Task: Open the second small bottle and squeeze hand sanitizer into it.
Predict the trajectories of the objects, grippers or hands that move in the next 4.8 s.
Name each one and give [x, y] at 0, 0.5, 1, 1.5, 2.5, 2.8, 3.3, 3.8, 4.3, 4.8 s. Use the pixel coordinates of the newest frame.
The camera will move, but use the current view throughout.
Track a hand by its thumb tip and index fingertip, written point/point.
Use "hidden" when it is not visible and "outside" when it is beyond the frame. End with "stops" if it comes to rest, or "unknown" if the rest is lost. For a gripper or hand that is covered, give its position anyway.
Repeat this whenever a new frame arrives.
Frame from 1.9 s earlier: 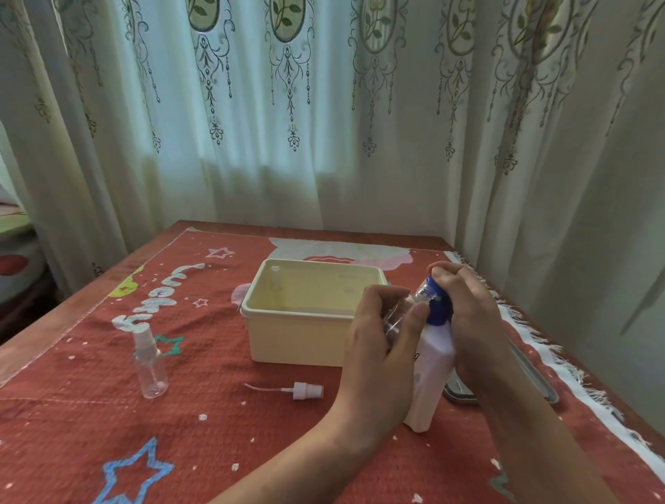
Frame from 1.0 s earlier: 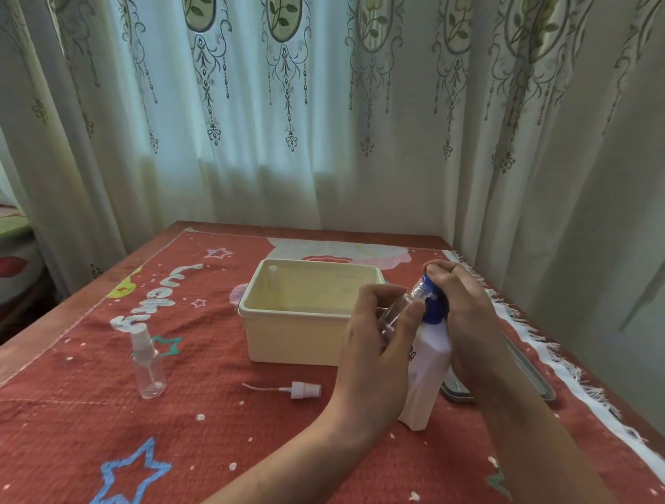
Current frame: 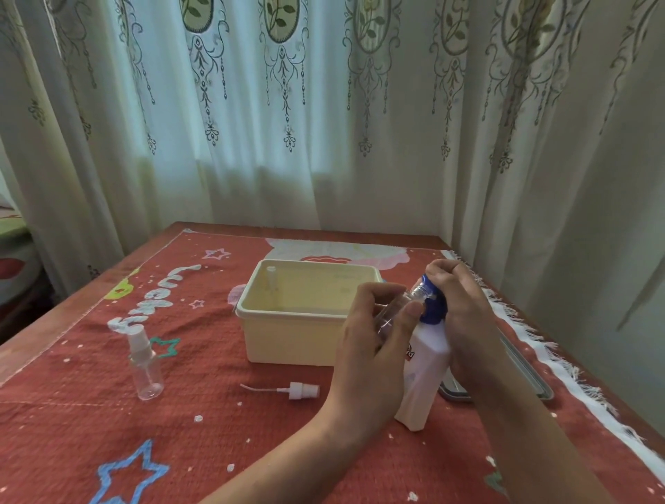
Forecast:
right hand: [430, 263]/[424, 269] [434, 257]/[418, 267] [432, 260]/[420, 262] [429, 265]/[422, 265] [430, 261]/[421, 268] [427, 266]/[416, 267] [430, 259]/[411, 268] [430, 262]/[422, 260] [426, 266]/[420, 263] [453, 257]/[418, 263]

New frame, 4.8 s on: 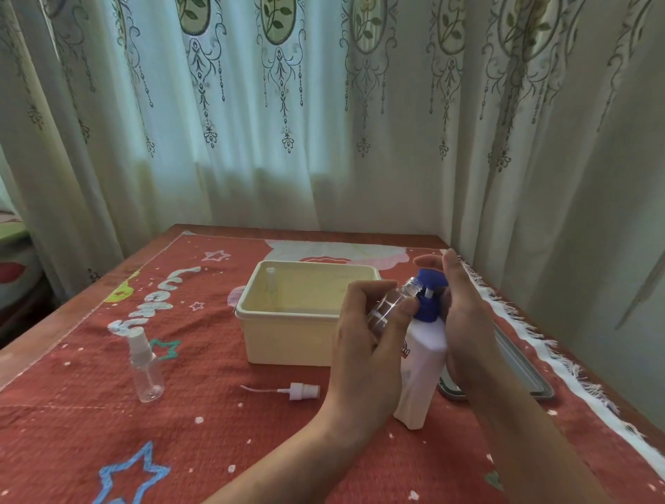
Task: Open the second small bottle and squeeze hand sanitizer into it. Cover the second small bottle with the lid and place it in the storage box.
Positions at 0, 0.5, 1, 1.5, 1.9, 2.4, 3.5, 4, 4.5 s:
small clear plastic bottle: [389, 308] [346, 288] [269, 316] [258, 361] [261, 367] [276, 377] [282, 391] stops
white spray cap with tube: [300, 392] [300, 392] [300, 392] [296, 392] [301, 365] [328, 321] [298, 356] [297, 360] [290, 354]
white sanitizer bottle with blue pump: [422, 357] [408, 352] stops
left hand: [411, 301]/[403, 289] [366, 275]/[350, 259] [285, 315]/[273, 294] [270, 362]/[257, 342] [270, 369]/[259, 349] [284, 384]/[276, 355] [293, 396]/[288, 363] [291, 398]/[291, 364] [292, 392]/[285, 354]
right hand: [451, 256]/[416, 262] [442, 256]/[415, 257] [313, 315]/[310, 301] [291, 391]/[292, 369] [294, 368]/[300, 360] [319, 326]/[324, 318] [285, 362]/[303, 363] [277, 369]/[311, 373] [280, 371]/[298, 369]

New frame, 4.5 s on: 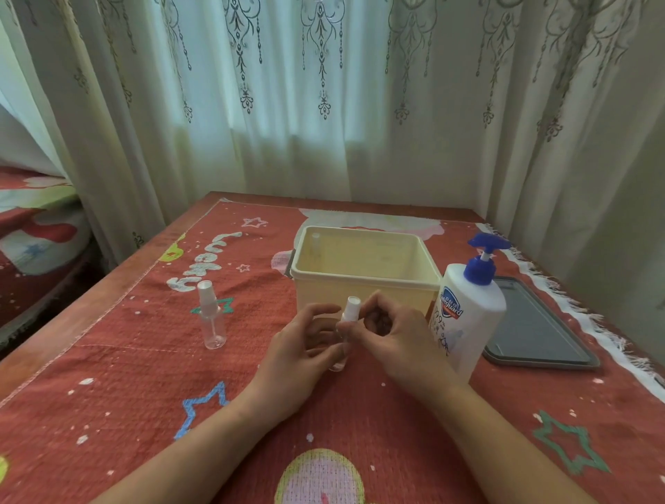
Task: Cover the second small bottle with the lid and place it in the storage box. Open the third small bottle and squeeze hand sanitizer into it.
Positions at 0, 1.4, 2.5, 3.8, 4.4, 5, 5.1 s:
small clear plastic bottle: [340, 347] [340, 347] [339, 352] [342, 292] [334, 268] [328, 253] [329, 247]
white spray cap with tube: [351, 310] [350, 311] [350, 310] [356, 250] [329, 232] stops
left hand: [349, 346]/[341, 312] [348, 348]/[338, 312] [351, 347]/[344, 314] [310, 308]/[318, 311] [308, 311]/[310, 319] stops
right hand: [340, 326]/[356, 325] [341, 322]/[352, 319] [344, 318]/[336, 315] [344, 254]/[357, 264] [323, 231]/[335, 244] [333, 237]/[335, 247] [334, 226]/[337, 230]

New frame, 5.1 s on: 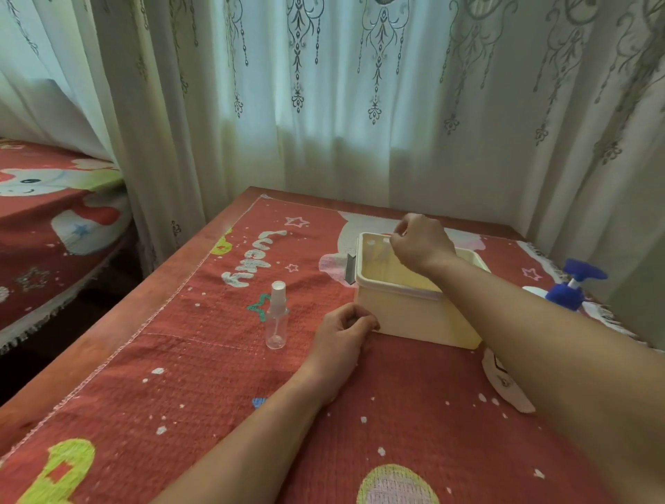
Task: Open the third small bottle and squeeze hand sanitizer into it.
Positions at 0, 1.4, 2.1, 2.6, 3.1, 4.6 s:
small clear plastic bottle: [276, 327] [383, 338] [392, 342] [387, 340] stops
white spray cap with tube: [279, 293] [423, 336] [429, 343] [426, 341] [424, 342] [422, 346]
left hand: [375, 319]/[381, 326] [404, 351]/[398, 320] [411, 356]/[409, 329] [407, 352]/[406, 326] stops
right hand: [395, 234]/[395, 239] [415, 325]/[411, 332] [413, 332]/[416, 346] [421, 326]/[414, 329] [420, 332]/[413, 333] [417, 337]/[414, 343]

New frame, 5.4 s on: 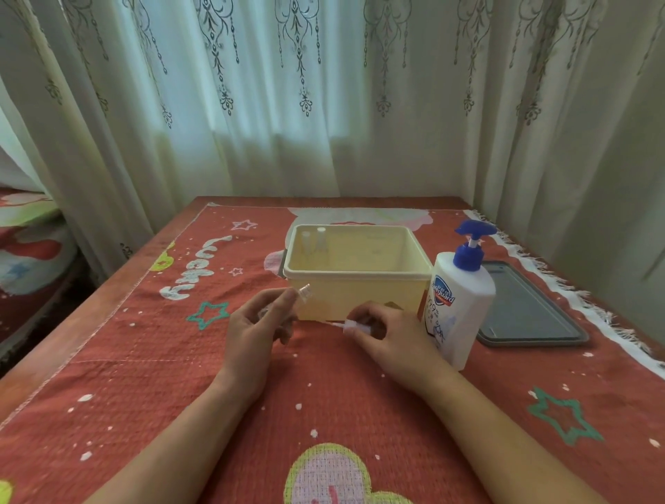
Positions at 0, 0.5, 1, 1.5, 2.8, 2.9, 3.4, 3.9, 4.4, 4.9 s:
small clear plastic bottle: [284, 309] [311, 309] [415, 248] [432, 257] [433, 246] [436, 247] stops
left hand: [293, 294]/[301, 298] [322, 300]/[322, 304] [430, 243]/[429, 247] [453, 251]/[445, 252] [452, 247]/[442, 239] [453, 249]/[442, 240] [459, 250]/[441, 242] [453, 249]/[439, 238] [454, 249]/[442, 240] [458, 251]/[442, 241]
right hand: [347, 326]/[347, 320] [364, 296]/[358, 286] [473, 169]/[448, 179] [465, 203]/[450, 228] [474, 206]/[458, 224] [467, 214]/[458, 222] [468, 216]/[463, 219] [475, 207]/[461, 219] [479, 204]/[456, 218] [471, 215]/[467, 218]

